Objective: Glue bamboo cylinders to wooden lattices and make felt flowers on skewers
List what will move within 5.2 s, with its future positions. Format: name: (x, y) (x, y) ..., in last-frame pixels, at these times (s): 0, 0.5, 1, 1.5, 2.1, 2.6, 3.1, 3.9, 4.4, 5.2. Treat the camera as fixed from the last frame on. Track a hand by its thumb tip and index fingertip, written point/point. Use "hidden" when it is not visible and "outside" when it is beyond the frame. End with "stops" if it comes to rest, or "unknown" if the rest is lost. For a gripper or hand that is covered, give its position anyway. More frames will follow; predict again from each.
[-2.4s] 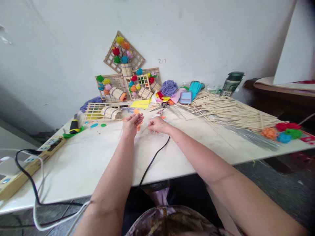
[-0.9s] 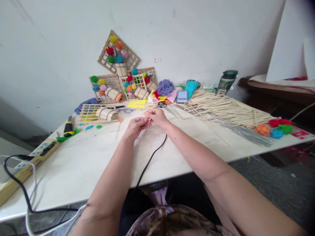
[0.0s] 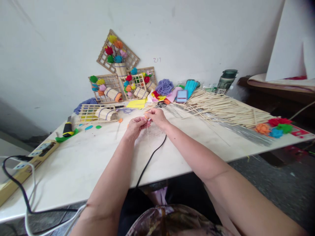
white hot glue gun: (154, 116) (154, 116) (154, 116) (154, 116) (154, 116) (154, 105) (152, 107) (147, 108) stops
orange felt petal: (146, 115) (139, 113) (135, 112) (134, 112) (126, 111) (131, 112) (131, 113) stops
left hand: (149, 119)/(148, 122) (141, 116)/(140, 117) (138, 115)/(137, 116) (137, 115)/(136, 116) (128, 114)/(128, 114) (133, 115)/(132, 116) stops
right hand: (145, 114)/(146, 116) (147, 115)/(145, 114) (151, 117)/(146, 115) (154, 123)/(158, 116) (156, 120)/(160, 117) (155, 116)/(154, 114) (148, 111)/(149, 116) (145, 114)/(148, 119) (145, 115)/(149, 121) (144, 115)/(151, 122)

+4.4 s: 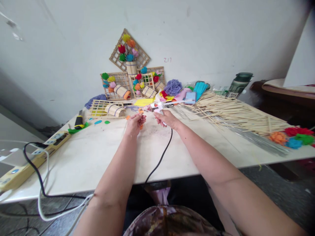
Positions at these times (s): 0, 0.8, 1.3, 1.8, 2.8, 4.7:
white hot glue gun: (158, 107) (157, 107) (157, 108) (158, 106) (158, 118) (162, 119)
right hand: (153, 113)/(157, 119) (153, 113)/(158, 121) (152, 115)/(158, 120) (154, 113)/(156, 117) (159, 121)/(160, 117) (178, 114)/(177, 114)

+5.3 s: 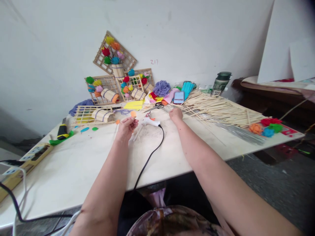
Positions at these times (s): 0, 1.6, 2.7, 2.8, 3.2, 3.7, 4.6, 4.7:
thin skewer: hidden hidden hidden hidden hidden (147, 112) (143, 127) (144, 129)
right hand: (171, 112)/(170, 113) (174, 111)/(172, 112) (172, 109)/(172, 109) (172, 109)/(172, 109) (174, 105)/(173, 106) (153, 111)/(153, 114) (144, 121)/(145, 126) (144, 119)/(145, 125)

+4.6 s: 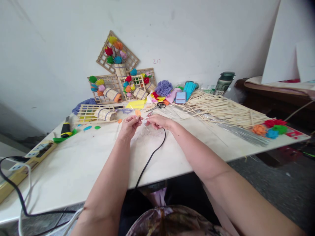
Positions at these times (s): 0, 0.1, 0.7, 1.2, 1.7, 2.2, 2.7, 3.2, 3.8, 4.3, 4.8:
orange felt petal: (138, 113) (139, 113) (151, 121) (151, 120) (150, 119) (148, 118) (138, 113) (137, 113) (131, 112) stops
thin skewer: (145, 126) (146, 128) (152, 137) (152, 135) (147, 135) (152, 133) (143, 129) (143, 132) (141, 132) stops
left hand: (140, 118)/(139, 118) (141, 119)/(141, 119) (151, 126)/(151, 127) (150, 124)/(151, 125) (150, 124)/(150, 124) (149, 123)/(148, 124) (141, 118)/(140, 118) (140, 117)/(139, 119) (134, 115)/(133, 117) stops
right hand: (146, 120)/(147, 126) (146, 118)/(147, 125) (147, 112)/(149, 113) (147, 114)/(149, 114) (147, 113)/(149, 113) (147, 111)/(148, 114) (145, 121)/(147, 122) (144, 125)/(147, 126) (145, 121)/(147, 123) (146, 123)/(146, 125) (146, 125)/(146, 126)

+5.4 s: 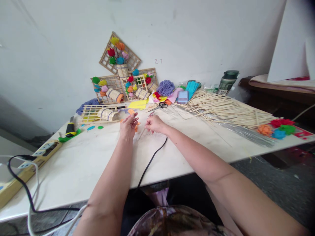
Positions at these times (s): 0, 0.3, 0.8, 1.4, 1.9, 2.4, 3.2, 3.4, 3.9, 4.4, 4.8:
white hot glue gun: (152, 119) (152, 119) (152, 119) (152, 119) (152, 119) (152, 119) (152, 119) (152, 119) (152, 119) (157, 111) (157, 105)
orange felt petal: (131, 111) (131, 112) (131, 112) (131, 112) (132, 111) (132, 111) (128, 110) (127, 111) (124, 111) (127, 112) (131, 112)
thin skewer: (141, 134) (141, 135) (140, 134) (139, 129) (138, 124) (138, 123) (136, 127) (136, 128) (133, 128) (135, 129) (137, 130)
left hand: (135, 115)/(134, 115) (134, 115)/(133, 115) (134, 114)/(133, 116) (134, 114)/(134, 115) (135, 114)/(135, 115) (135, 114)/(134, 115) (131, 113)/(129, 115) (130, 113)/(128, 116) (127, 114)/(126, 115) (130, 114)/(128, 116) (134, 115)/(132, 118)
right hand: (145, 127)/(147, 129) (144, 129)/(145, 130) (139, 128)/(143, 134) (139, 129)/(142, 133) (141, 131)/(143, 135) (141, 131)/(143, 134) (151, 122)/(154, 117) (154, 126)/(154, 118) (155, 123)/(155, 116) (157, 117)/(156, 113) (151, 112)/(154, 114)

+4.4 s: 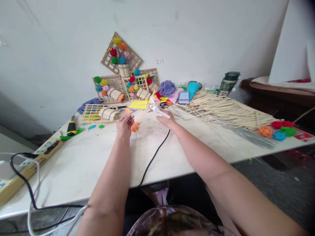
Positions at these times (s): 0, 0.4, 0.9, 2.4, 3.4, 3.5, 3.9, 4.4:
white hot glue gun: (158, 111) (159, 104) (156, 106) stops
orange felt petal: (128, 111) (132, 112) (133, 112) stops
left hand: (131, 114)/(129, 116) (136, 115)/(133, 118) stops
right hand: (158, 117)/(157, 113) (153, 112)/(155, 114) (150, 112)/(152, 117) (148, 114)/(154, 119) stops

